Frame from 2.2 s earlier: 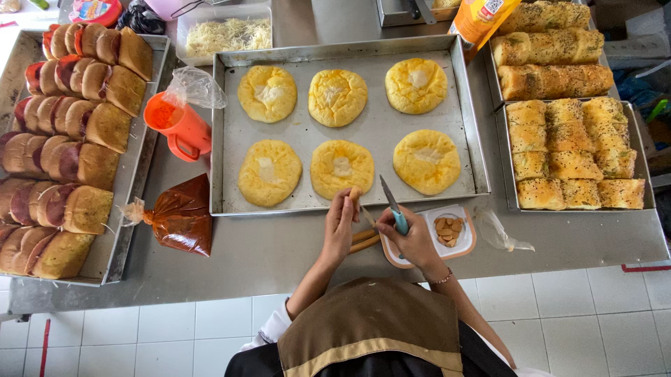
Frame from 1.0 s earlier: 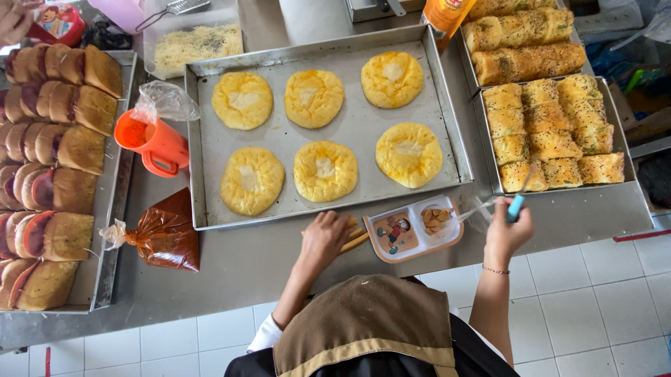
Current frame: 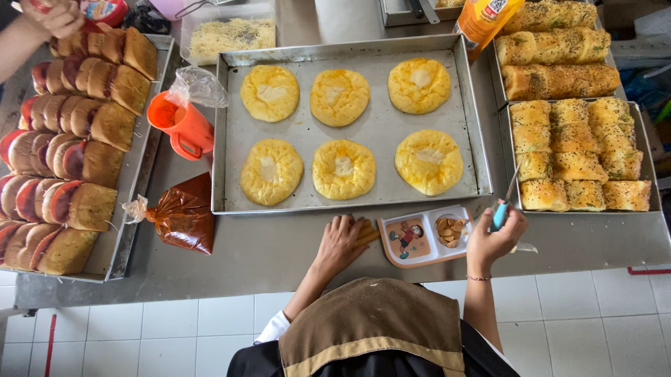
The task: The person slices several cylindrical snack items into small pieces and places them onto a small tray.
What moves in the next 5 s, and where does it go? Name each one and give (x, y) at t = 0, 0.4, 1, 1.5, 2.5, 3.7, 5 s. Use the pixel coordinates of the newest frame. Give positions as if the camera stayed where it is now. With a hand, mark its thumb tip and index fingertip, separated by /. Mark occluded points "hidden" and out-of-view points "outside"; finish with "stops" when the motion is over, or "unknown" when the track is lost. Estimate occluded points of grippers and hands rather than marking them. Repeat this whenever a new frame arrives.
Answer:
knife with light blue handle: (506, 201) (397, 231) (374, 233) (371, 236) (369, 237) (370, 233) (368, 240)
brown sausage stick: (359, 225) (336, 217) (360, 229) stops
left hand: (367, 248)/(362, 218) (357, 231)/(348, 223) (364, 236)/(351, 226) (363, 232)/(359, 217) (362, 232)/(358, 216) (360, 236)/(357, 219) (360, 235)/(356, 224)
right hand: (490, 210)/(499, 205) (396, 238)/(399, 230) (378, 258)/(379, 232) (377, 260)/(376, 235) (378, 264)/(374, 239) (380, 264)/(376, 236) (378, 267)/(373, 242)

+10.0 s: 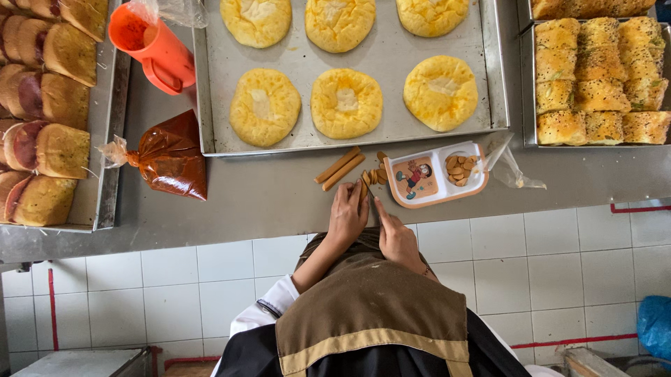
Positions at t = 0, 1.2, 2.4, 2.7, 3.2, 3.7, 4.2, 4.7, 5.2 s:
left hand: (365, 197)/(357, 180) (364, 196)/(359, 182) (363, 198)/(359, 184) (363, 199)/(359, 185) (364, 199)/(361, 189) stops

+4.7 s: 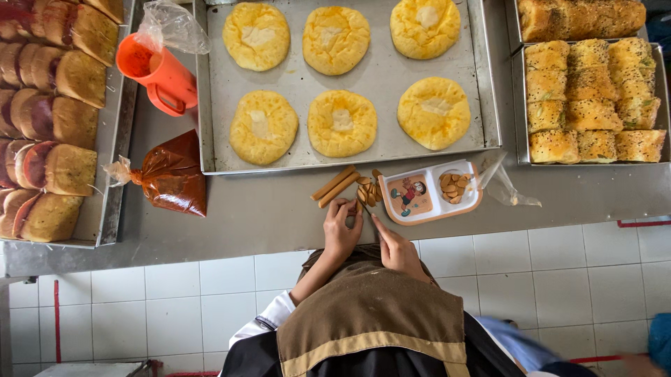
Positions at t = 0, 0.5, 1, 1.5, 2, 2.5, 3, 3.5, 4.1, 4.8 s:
knife with light blue handle: (367, 208) (367, 208) (365, 207) (384, 220) (364, 202) (360, 203) stops
brown sausage stick: (359, 207) (358, 206) (358, 204) (365, 195) (363, 185) stops
brown sausage stick: (339, 188) (339, 188) (339, 188) (344, 188) (339, 205) (349, 209) stops
left hand: (359, 211)/(354, 201) (357, 208)/(354, 206) (358, 208)/(354, 206) (344, 201)/(336, 188) (337, 215)/(332, 209) (354, 222)/(344, 198) stops
right hand: (381, 240)/(374, 214) (380, 238)/(373, 216) (383, 240)/(373, 215) (397, 234)/(392, 213) (373, 226)/(368, 204) (373, 229)/(368, 207) stops

